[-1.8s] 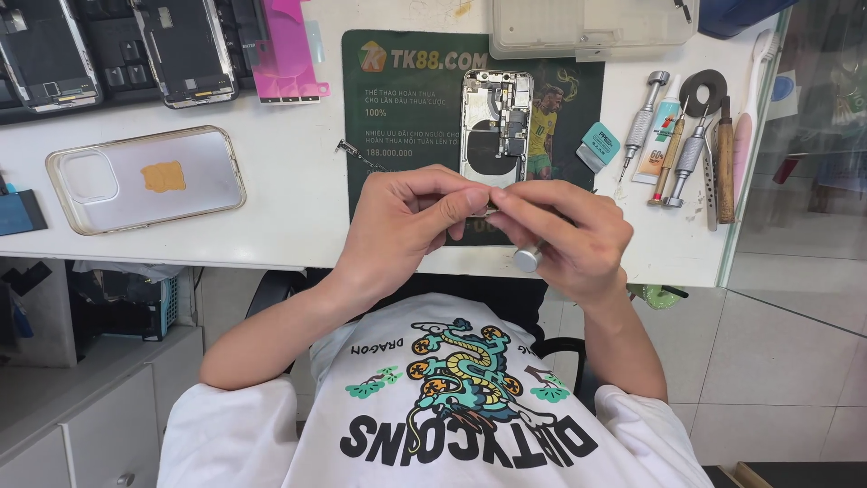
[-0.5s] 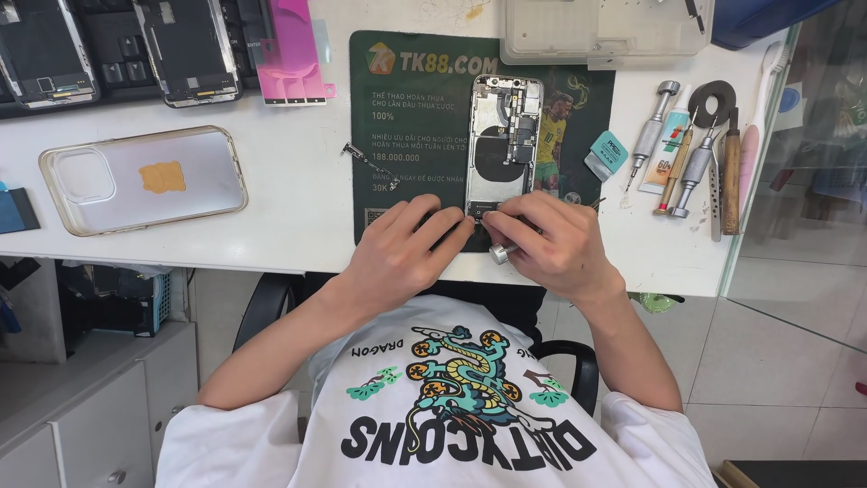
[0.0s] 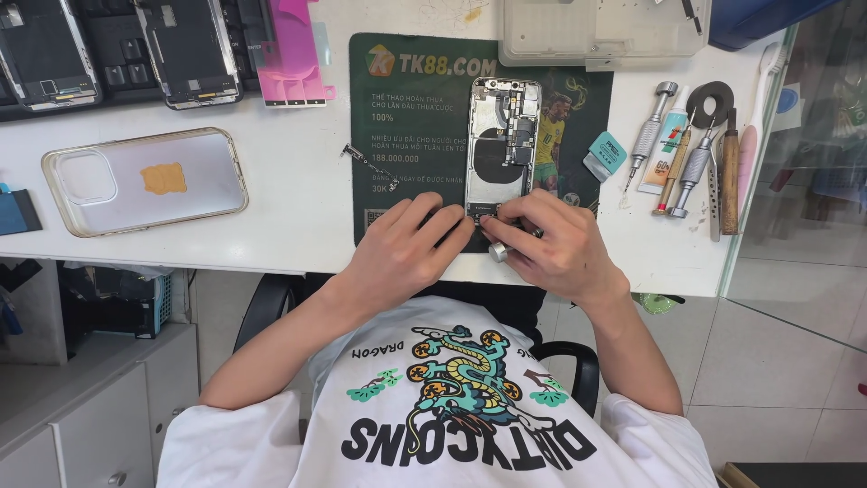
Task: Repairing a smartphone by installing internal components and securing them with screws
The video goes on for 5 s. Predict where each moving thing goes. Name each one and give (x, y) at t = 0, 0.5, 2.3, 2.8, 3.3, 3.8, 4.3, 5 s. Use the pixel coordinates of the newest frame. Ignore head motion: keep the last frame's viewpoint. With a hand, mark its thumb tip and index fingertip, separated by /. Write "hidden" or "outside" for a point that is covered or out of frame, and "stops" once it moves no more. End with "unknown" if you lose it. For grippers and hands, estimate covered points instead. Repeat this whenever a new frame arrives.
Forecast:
silver precision screwdriver: (522, 236) (522, 235) hidden hidden (579, 198) (559, 198) stops
left hand: (457, 219)/(467, 223) (459, 225)/(467, 226) (466, 229)/(469, 229) (469, 221)/(468, 225) (483, 231)/(465, 228) (483, 230)/(466, 225) (475, 223)/(460, 232) (477, 226)/(461, 229)

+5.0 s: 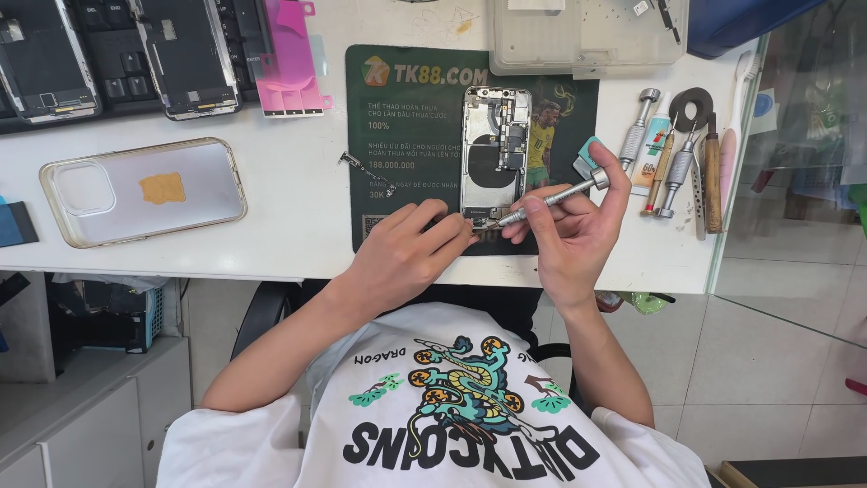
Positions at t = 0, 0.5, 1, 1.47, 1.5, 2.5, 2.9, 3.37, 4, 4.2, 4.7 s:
silver precision screwdriver: (550, 201) (566, 207) (551, 212) (542, 217) (540, 219) hidden hidden hidden (514, 230) (652, 215) (643, 206)
left hand: (472, 230)/(457, 233) (464, 222)/(458, 229) (456, 228)/(465, 231) (457, 228)/(463, 232) (457, 228)/(463, 232) (460, 234)/(461, 237) (462, 239)/(460, 242) (462, 238)/(459, 242) (462, 234)/(461, 237) (466, 225)/(464, 231) (461, 226)/(473, 222)
right hand: (531, 195)/(590, 150) (545, 200)/(619, 162) (521, 211)/(598, 174) (516, 213)/(580, 181) (514, 214)/(578, 184) (483, 228)/(473, 225) (483, 233)/(467, 234) (490, 230)/(474, 227) (495, 226)/(508, 195) (643, 216)/(777, 181) (628, 201)/(718, 160)

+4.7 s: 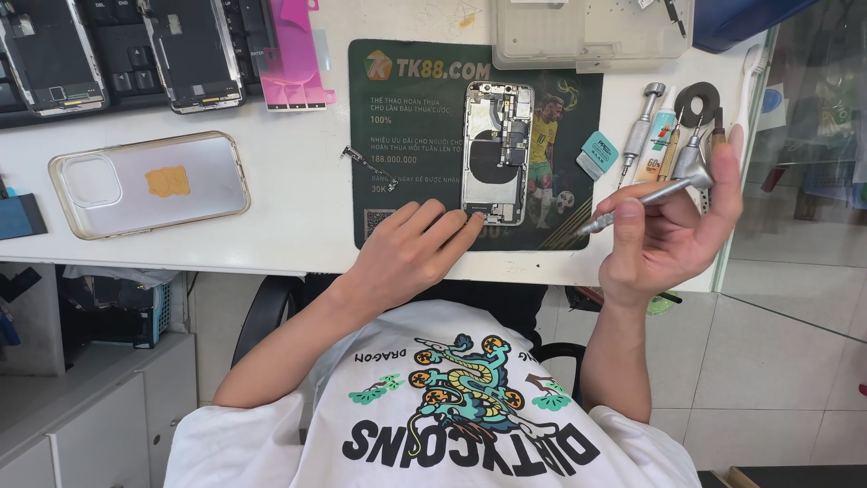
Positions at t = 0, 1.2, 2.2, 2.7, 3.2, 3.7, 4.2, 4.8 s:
silver precision screwdriver: (646, 201) (589, 191) (624, 143) (630, 141) (631, 145) stops
curved metal tweezers: (699, 188) (699, 188) (699, 188) (699, 188) (699, 188) (699, 188) (710, 192) (721, 195)
left hand: (462, 220)/(474, 216) (460, 228)/(473, 226) (467, 249)/(478, 247) (423, 188)/(438, 188) (446, 5)/(427, 21) (439, 54)/(413, 76) (440, 58)/(412, 70) (441, 61)/(416, 77)
right hand: (630, 195)/(722, 152) (581, 192)/(589, 154) (619, 140)/(637, 116) (642, 141)/(650, 120) (631, 131)/(638, 120) (705, 94)/(704, 89) (709, 176)/(711, 163) (716, 187)/(721, 192)

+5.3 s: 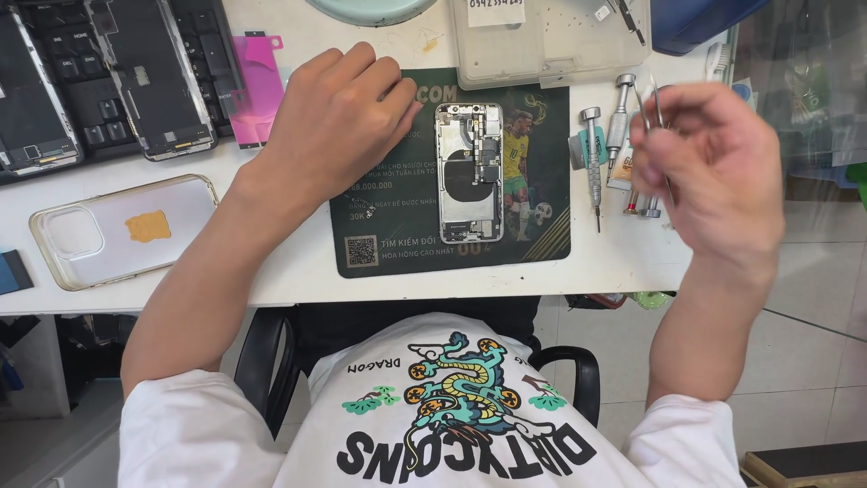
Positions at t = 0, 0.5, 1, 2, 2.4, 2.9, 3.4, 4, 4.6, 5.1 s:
curved metal tweezers: (653, 136) (574, 85) (570, 84) (573, 91) (573, 88) (573, 126) (505, 249) (507, 241) (514, 241) (509, 233)
left hand: (406, 89)/(382, 107) (406, 91)/(380, 112) (405, 89)/(379, 111) (406, 90)/(380, 114) (406, 95)/(380, 117) (414, 104)/(388, 123) (455, 244)/(462, 235) (461, 240)/(466, 232) stops
right hand: (646, 136)/(650, 110) (605, 92)/(584, 66) (605, 95)/(581, 69) (606, 93)/(576, 69) (603, 87)/(572, 64) (594, 113)/(575, 96) (516, 243)/(499, 237) (512, 240)/(494, 235) (524, 243)/(504, 232) (518, 235)/(503, 230)

